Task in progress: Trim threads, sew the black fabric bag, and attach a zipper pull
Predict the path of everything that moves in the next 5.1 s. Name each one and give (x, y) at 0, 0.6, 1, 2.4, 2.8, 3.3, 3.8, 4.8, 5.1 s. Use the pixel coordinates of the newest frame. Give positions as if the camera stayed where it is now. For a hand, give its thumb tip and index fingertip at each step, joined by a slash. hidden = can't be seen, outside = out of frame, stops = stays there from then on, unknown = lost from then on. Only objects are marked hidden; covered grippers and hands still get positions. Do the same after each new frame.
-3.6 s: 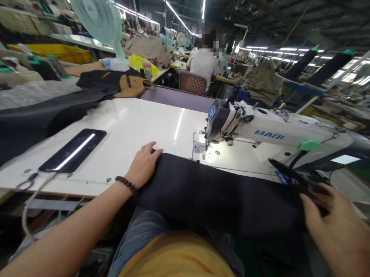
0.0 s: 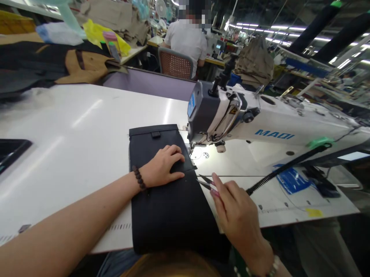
black fabric piece: (168, 192) (165, 193) (159, 195) (141, 211) (145, 209) (143, 211) (143, 208) (146, 204) (144, 204)
pink thread snips on a coiled cord: (210, 185) (202, 197) (197, 211) (181, 195) (181, 195) (182, 190) (199, 181) (181, 208) (184, 207)
left hand: (184, 174)/(184, 162) (181, 173)/(188, 166) (182, 178)/(191, 174) (156, 202)/(160, 188) (156, 202)/(161, 188) (158, 201)/(161, 188) (157, 203)/(163, 187) (163, 208)/(163, 188) (161, 209)/(162, 188)
right hand: (218, 192)/(213, 176) (199, 202)/(203, 202) (197, 215)/(200, 218) (169, 202)/(167, 192) (167, 201)/(171, 208) (164, 200)/(169, 204) (192, 187)/(191, 186) (177, 213)/(176, 208) (180, 211)/(180, 208)

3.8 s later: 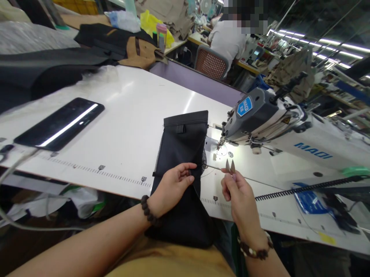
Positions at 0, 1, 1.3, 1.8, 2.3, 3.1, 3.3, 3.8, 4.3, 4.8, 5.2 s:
black fabric piece: (182, 178) (182, 177) (181, 176) (182, 176) (180, 172) stops
pink thread snips on a coiled cord: (231, 171) (209, 188) (212, 188) (209, 187) (211, 188) (208, 188) (208, 188) (209, 189) (209, 188) (209, 190) (210, 187)
right hand: (226, 173)/(220, 174) (207, 191)/(204, 188) (209, 190)/(206, 189) (208, 189)/(204, 187) (210, 190)/(207, 188) (208, 190)/(206, 188) (210, 191)/(206, 188) (207, 191)/(206, 188) (207, 190)/(205, 186) (207, 193)/(206, 192) (207, 188)/(206, 189)

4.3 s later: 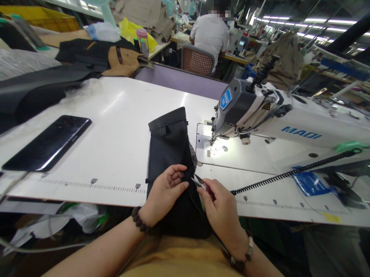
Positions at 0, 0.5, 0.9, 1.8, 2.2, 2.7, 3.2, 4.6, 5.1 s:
left hand: (191, 182)/(186, 170) (190, 183)/(186, 170) (190, 181)/(187, 169) (190, 183)/(186, 169) (189, 180)/(187, 172) (187, 182)/(190, 178) (186, 183)/(188, 182) (188, 188)/(182, 185) (188, 188)/(184, 186)

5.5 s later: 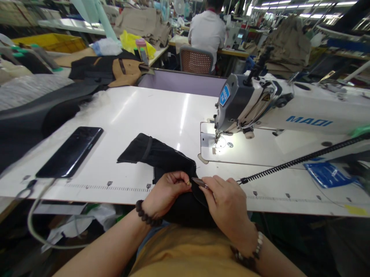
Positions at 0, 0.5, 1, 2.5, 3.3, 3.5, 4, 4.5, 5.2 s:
black fabric piece: (173, 171) (178, 175) (178, 175) (179, 179) (175, 171) stops
pink thread snips on a coiled cord: (202, 183) (216, 184) (216, 187) (217, 175) (206, 180) (207, 179) (211, 172) (205, 179) (210, 170)
left hand: (195, 185)/(189, 184) (195, 184)/(192, 170) (197, 186)/(194, 171) (200, 181)/(200, 174) (194, 178)/(192, 162) stops
right hand: (205, 183)/(201, 185) (208, 186)/(211, 183) (202, 187)/(204, 181) (206, 176)/(211, 184) (208, 183)/(204, 175) (208, 181)/(205, 174) (205, 174)/(200, 170) (204, 175)/(198, 175) (205, 169)/(201, 168)

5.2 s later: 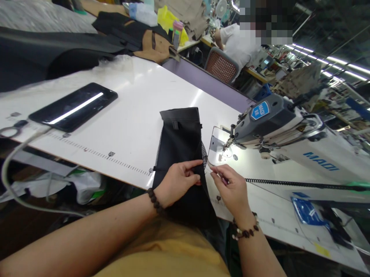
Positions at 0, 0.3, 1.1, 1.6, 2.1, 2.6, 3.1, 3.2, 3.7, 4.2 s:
pink thread snips on a coiled cord: (219, 175) (215, 178) (222, 173) (214, 176) (215, 177) (222, 176) (213, 179) (211, 179) (237, 165) (214, 175)
right hand: (213, 173)/(210, 170) (209, 177)/(204, 176) (214, 172)/(211, 173) (211, 175)/(210, 182) (212, 176)/(211, 180) (215, 173)/(214, 177) (212, 176)/(205, 175) (211, 175)/(206, 176) (223, 165)/(221, 169) (209, 174)/(206, 177)

